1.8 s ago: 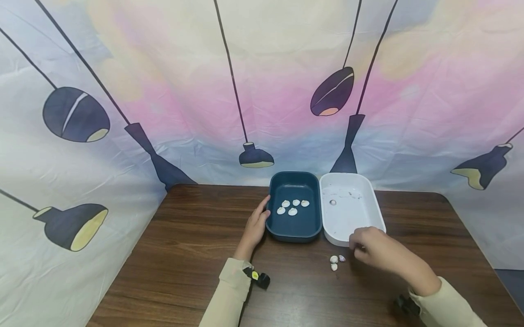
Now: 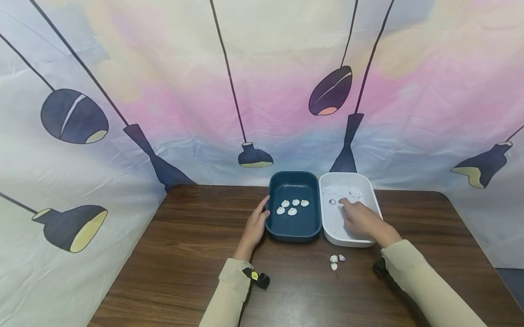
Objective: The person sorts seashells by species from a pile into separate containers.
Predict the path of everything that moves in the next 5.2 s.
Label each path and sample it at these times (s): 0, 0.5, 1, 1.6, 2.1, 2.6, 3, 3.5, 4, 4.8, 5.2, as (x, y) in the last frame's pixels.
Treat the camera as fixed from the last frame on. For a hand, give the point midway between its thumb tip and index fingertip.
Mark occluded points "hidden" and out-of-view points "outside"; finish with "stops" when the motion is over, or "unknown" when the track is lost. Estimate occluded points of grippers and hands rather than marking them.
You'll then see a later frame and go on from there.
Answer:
right hand: (337, 212) (337, 211) (337, 212) (339, 224) (337, 248) (339, 270) (339, 265) (337, 268) stops

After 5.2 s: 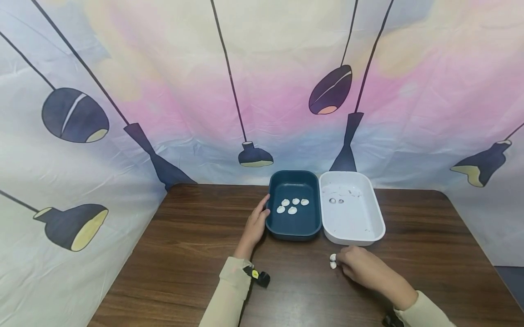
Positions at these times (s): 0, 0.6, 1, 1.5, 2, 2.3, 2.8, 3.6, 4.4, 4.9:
right hand: (334, 269) (339, 267) (338, 261) (341, 250) (344, 236) (344, 230) (341, 224) (344, 219) (341, 208) (342, 208)

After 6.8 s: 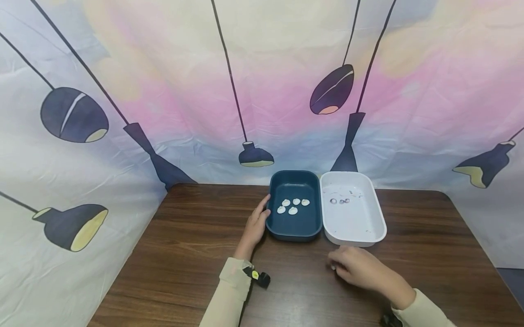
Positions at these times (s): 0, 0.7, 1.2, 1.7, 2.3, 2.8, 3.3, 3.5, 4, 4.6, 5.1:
small cream seashell: (333, 267) hidden hidden hidden hidden (358, 243) (361, 227) (360, 226) (355, 217) (348, 208) (346, 207)
right hand: (329, 269) (328, 279) (332, 287) (334, 288) (337, 274) (346, 248) (351, 231) (352, 230) (353, 229) (344, 215) (343, 211)

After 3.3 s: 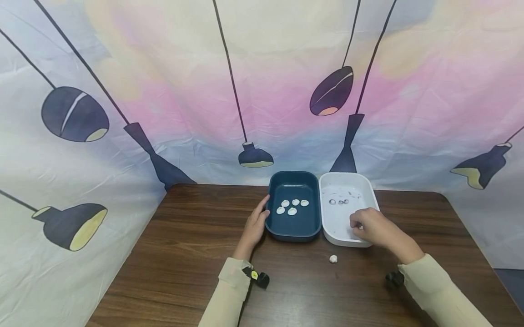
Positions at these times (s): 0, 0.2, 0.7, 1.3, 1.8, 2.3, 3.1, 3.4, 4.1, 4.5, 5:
small cream seashell: (359, 227) (359, 226) (353, 218) (347, 208) stops
right hand: (350, 232) (351, 231) (352, 229) (343, 215) (342, 212) (342, 221) (329, 256) (329, 264) (328, 266) (322, 270) (321, 272)

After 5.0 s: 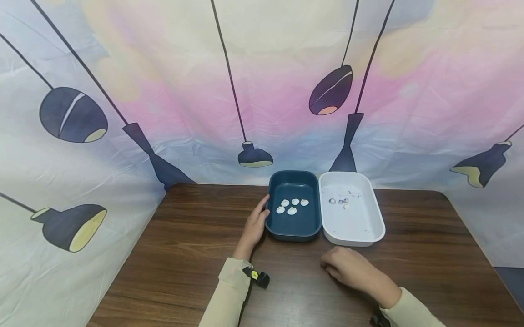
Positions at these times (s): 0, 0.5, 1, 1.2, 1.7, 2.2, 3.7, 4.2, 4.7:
round white seashell: hidden hidden hidden hidden (345, 237) (346, 222) hidden (334, 208) (337, 207)
right hand: (321, 272) (321, 273) (322, 269) (324, 264) (332, 240) (336, 224) (331, 213) (330, 216) (335, 212)

